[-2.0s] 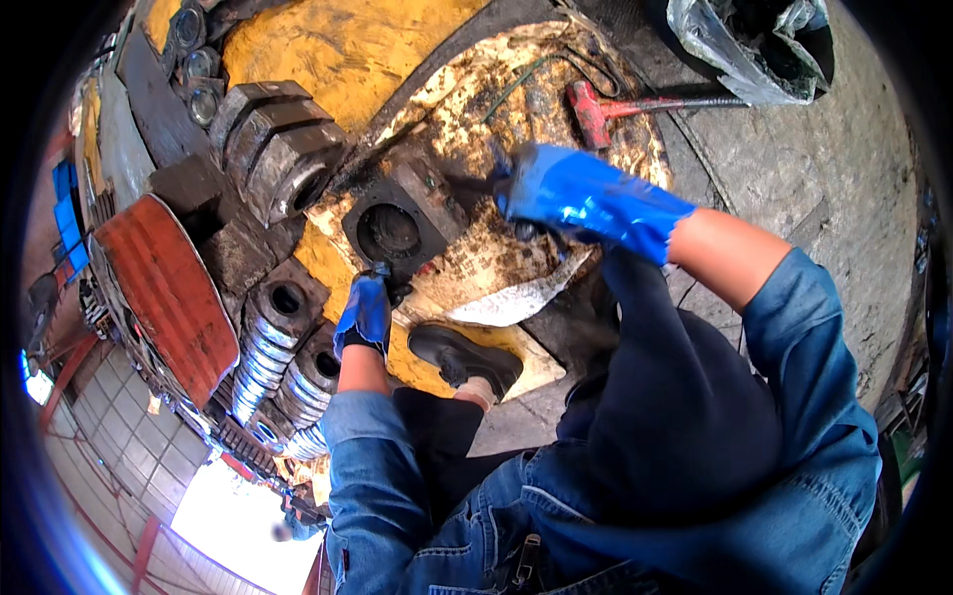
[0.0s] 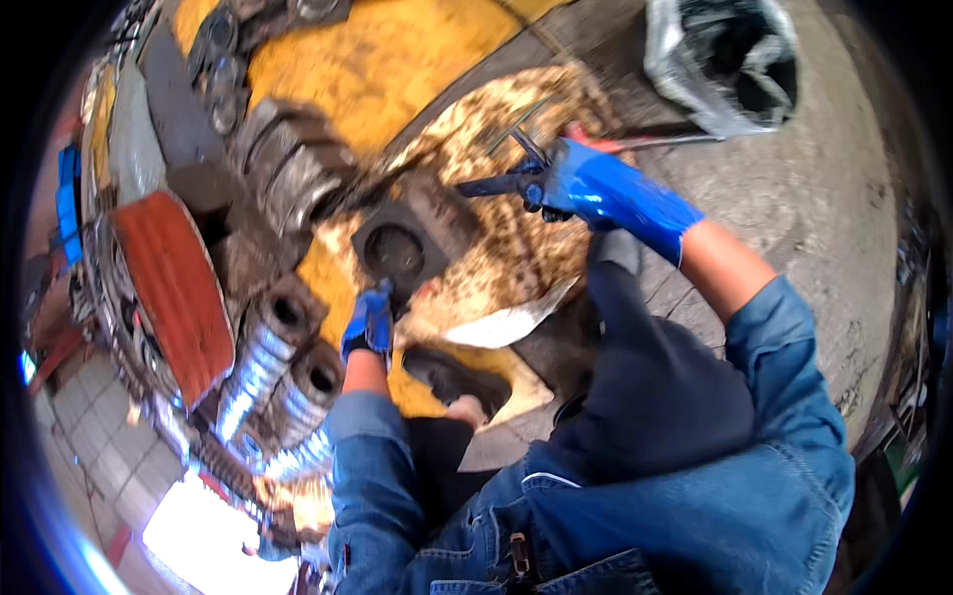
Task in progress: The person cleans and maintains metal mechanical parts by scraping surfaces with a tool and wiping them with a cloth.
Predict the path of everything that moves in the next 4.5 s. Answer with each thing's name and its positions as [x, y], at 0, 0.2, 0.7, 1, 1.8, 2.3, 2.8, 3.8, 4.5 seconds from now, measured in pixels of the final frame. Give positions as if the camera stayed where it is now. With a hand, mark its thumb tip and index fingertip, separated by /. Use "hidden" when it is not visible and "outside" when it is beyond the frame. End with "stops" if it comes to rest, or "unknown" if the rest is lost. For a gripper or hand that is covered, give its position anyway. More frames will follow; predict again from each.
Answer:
flat metal scraper with T-handle: [499, 184] [645, 123] [751, 176] [869, 149] [374, 217] [407, 190] [405, 228] [710, 37] [393, 259]
left hand: [386, 281]/[394, 284] [396, 286]/[402, 293] [280, 374]/[294, 344] [223, 468]/[214, 416] [226, 379]/[218, 364] [237, 347]/[231, 335] [236, 377]/[221, 362] [249, 391]/[238, 371] [253, 375]/[244, 359]
right hand: [517, 196]/[532, 201] [722, 176]/[691, 159] [791, 205]/[779, 209] [905, 221]/[870, 185] [389, 223]/[400, 206] [406, 193]/[420, 175] [383, 224]/[397, 223] [720, 64]/[710, 73] [416, 246]/[435, 232]

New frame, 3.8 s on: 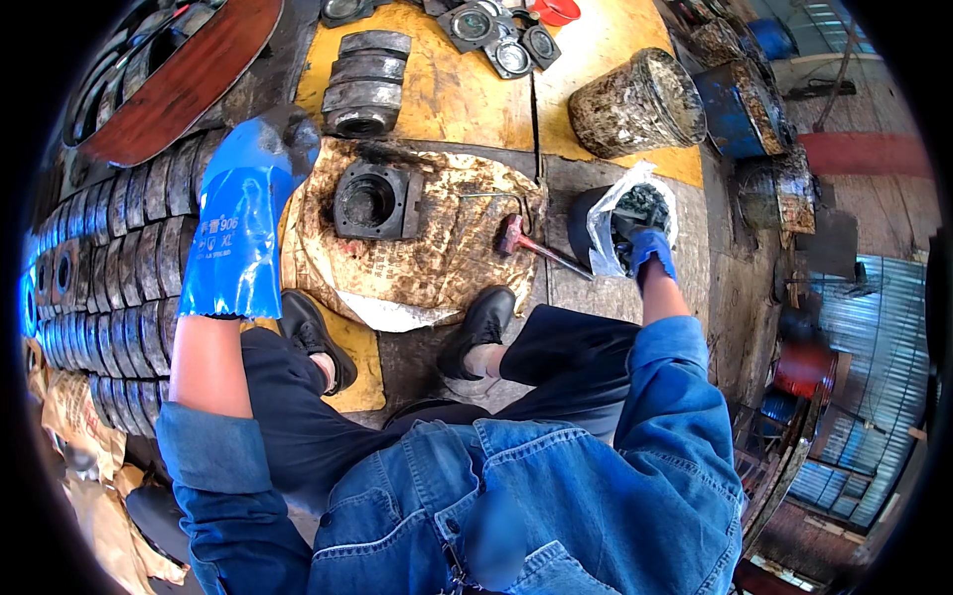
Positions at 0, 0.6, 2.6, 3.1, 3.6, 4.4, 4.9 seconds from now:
flat metal scraper with T-handle: [634, 217] [417, 192] [357, 172] [366, 157] [375, 142] [401, 178] [369, 214]
right hand: [630, 230]/[621, 233] [462, 192]/[464, 198] [370, 188]/[371, 186] [398, 208]/[384, 208] [378, 168]/[382, 168] [404, 185]/[415, 182] [377, 214]/[375, 218]

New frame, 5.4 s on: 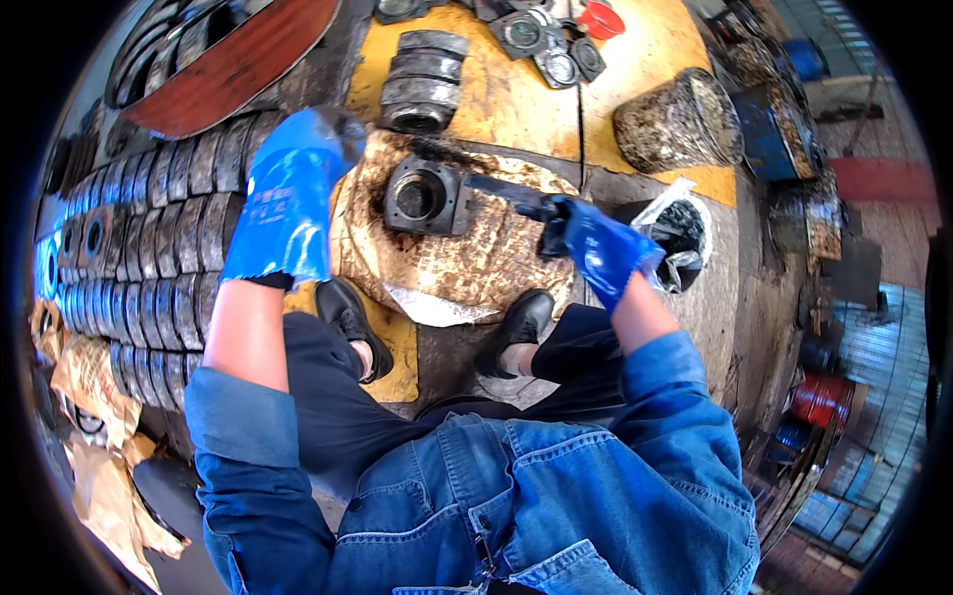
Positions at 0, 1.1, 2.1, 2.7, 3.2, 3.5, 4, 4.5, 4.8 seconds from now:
flat metal scraper with T-handle: [512, 193] [610, 215] [399, 227] [421, 190] [423, 180] [427, 192] [444, 203] [426, 189] [487, 155]
left hand: [357, 131]/[345, 123] [345, 155]/[332, 137] [339, 170]/[333, 148] [326, 176]/[325, 155] [334, 162]/[336, 140] [349, 161]/[348, 133] [347, 167]/[349, 139] [359, 167]/[359, 134] [377, 140]/[361, 129]
right hand: [552, 203]/[545, 209] [612, 231]/[607, 226] [416, 224]/[415, 220] [440, 199]/[435, 193] [436, 193]/[438, 196] [451, 195]/[443, 193] [454, 201]/[463, 206] [455, 181]/[454, 179] [528, 166]/[512, 156]

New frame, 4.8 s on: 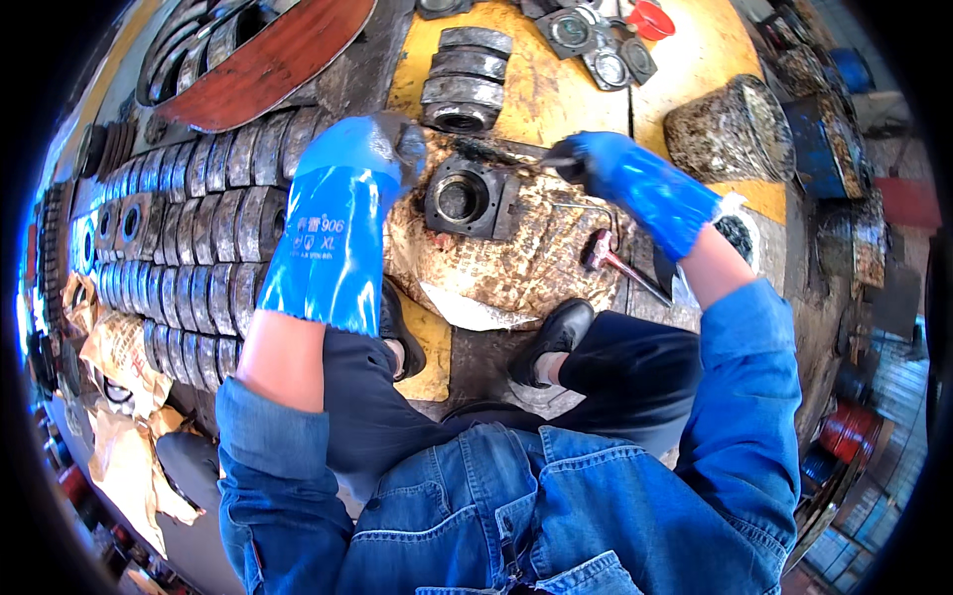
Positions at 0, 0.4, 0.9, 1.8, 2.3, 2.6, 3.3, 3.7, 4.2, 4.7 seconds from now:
flat metal scraper with T-handle: [533, 161] [730, 296] [685, 327] [699, 304] [706, 338] [651, 173] [485, 181] [462, 182] [554, 190] [658, 209]
left hand: [411, 146]/[395, 133] [440, 149]/[414, 136] [424, 156]/[401, 151] [409, 165]/[407, 135] [449, 144]/[429, 126] [400, 142]/[382, 127] [363, 149]/[354, 134] [360, 157]/[348, 143] [373, 161]/[367, 147] [421, 147]/[411, 131]
right hand: [575, 175]/[559, 162] [739, 316]/[727, 317] [688, 354]/[678, 339] [673, 326]/[681, 321] [699, 348]/[704, 335] [691, 225]/[691, 226] [485, 174]/[492, 180] [459, 182]/[462, 181] [487, 202]/[480, 201] [701, 230]/[696, 223]

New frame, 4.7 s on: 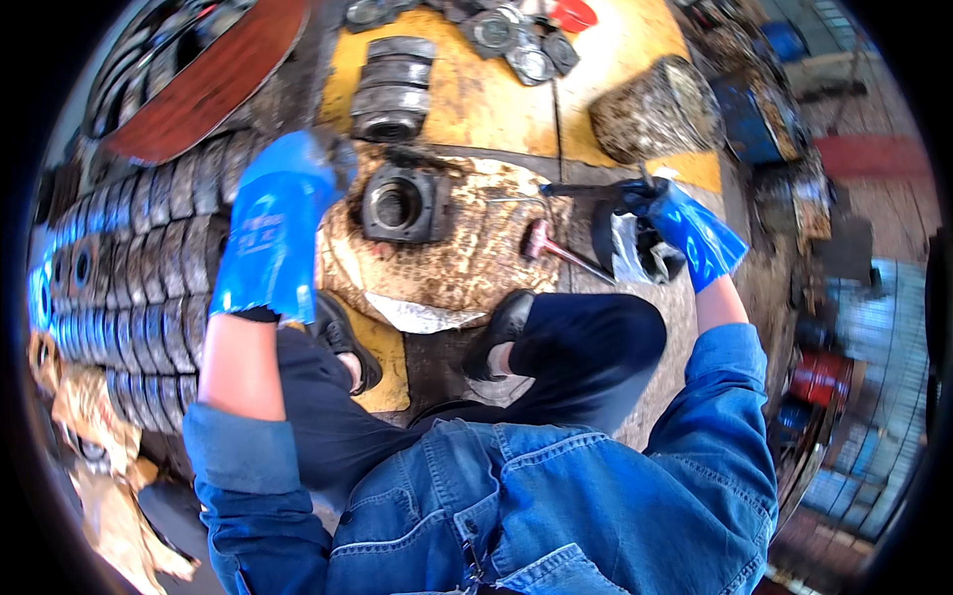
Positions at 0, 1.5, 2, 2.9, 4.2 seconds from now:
flat metal scraper with T-handle: [587, 190] [416, 197] [413, 194] [407, 216] hidden
left hand: [350, 156]/[339, 143] [304, 166]/[295, 158] [309, 179]/[302, 161] [316, 167]/[309, 159] [290, 176]/[282, 163]
right hand: [631, 204]/[626, 199] [443, 203]/[436, 195] [428, 198]/[432, 191] [406, 211]/[407, 218] [577, 258]/[584, 254]

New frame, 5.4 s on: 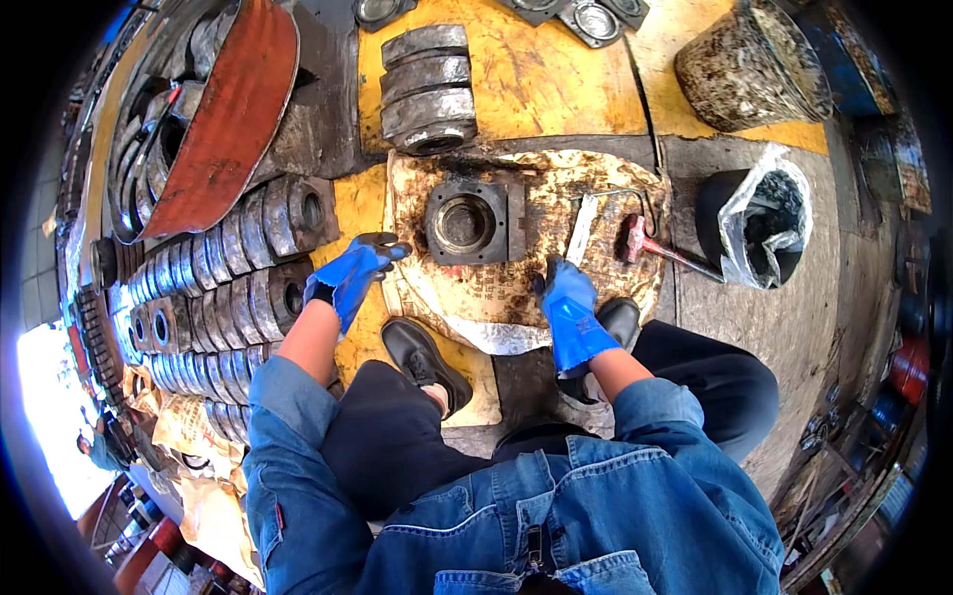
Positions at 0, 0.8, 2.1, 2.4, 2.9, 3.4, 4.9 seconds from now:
square metal bearing housing with open bore: [474, 222] [499, 211] [277, 294] hidden hidden hidden hidden
dark greasy metal bearing housing: [424, 43] [424, 43] [424, 43] [424, 43] [414, 47] [481, 35] [448, 233]
left hand: [406, 249]/[399, 240] [491, 222]/[480, 202] [239, 307]/[234, 288] [306, 215]/[299, 195] [313, 186]/[309, 159] [308, 198]/[306, 165] [317, 186]/[313, 158]
right hand: [546, 280]/[559, 266] [504, 228]/[496, 218] [363, 251]/[361, 251] [488, 80]/[506, 60] [424, 59]/[414, 29] [504, 25]/[490, 19] [477, 250]/[472, 223]

